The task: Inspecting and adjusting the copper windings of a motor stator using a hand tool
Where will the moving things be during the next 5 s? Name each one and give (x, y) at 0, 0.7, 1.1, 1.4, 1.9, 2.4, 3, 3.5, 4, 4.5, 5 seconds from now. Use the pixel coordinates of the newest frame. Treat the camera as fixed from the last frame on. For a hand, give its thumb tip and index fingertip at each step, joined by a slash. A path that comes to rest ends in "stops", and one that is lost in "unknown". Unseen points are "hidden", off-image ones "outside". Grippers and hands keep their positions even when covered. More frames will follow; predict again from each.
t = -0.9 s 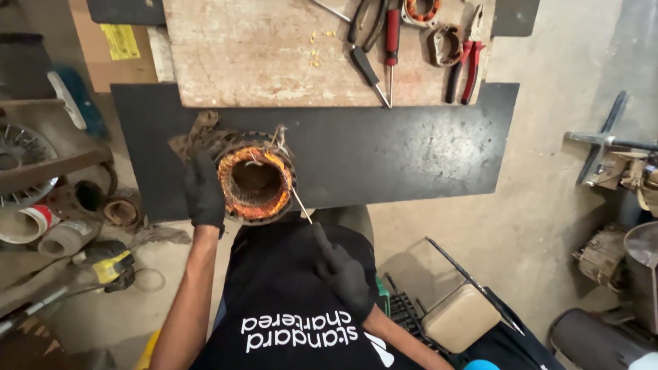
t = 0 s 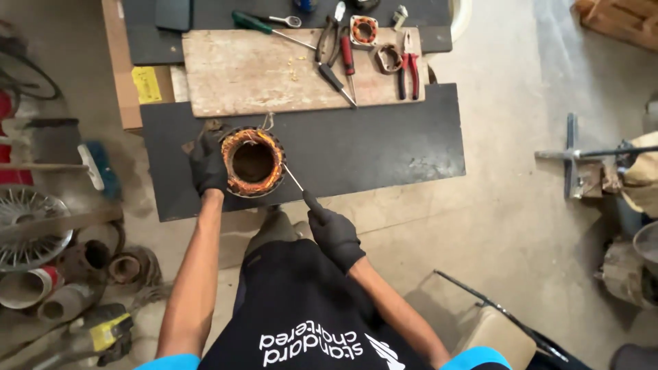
long screwdriver with dark handle: (303, 191) (292, 192) (303, 196) (305, 197) (295, 191) (306, 175) (324, 159) (311, 175) (309, 167) (305, 162) (303, 159)
left hand: (203, 134)/(211, 138) (208, 136)/(212, 139) (209, 131)/(210, 137) (213, 130)/(215, 140) (209, 137)/(217, 143) (210, 136)/(211, 145) (239, 121)/(234, 126) (266, 118)/(262, 125) (260, 126)/(252, 130) (260, 119)/(257, 126) (233, 118)/(244, 120)
right hand: (309, 215)/(306, 193) (288, 223)/(294, 195) (296, 215)/(304, 201) (307, 225)/(316, 210) (295, 229)/(298, 195) (306, 201)/(312, 184) (326, 181)/(332, 164) (321, 193)/(321, 176) (320, 188)/(318, 165) (315, 182)/(314, 163) (323, 179)/(312, 160)

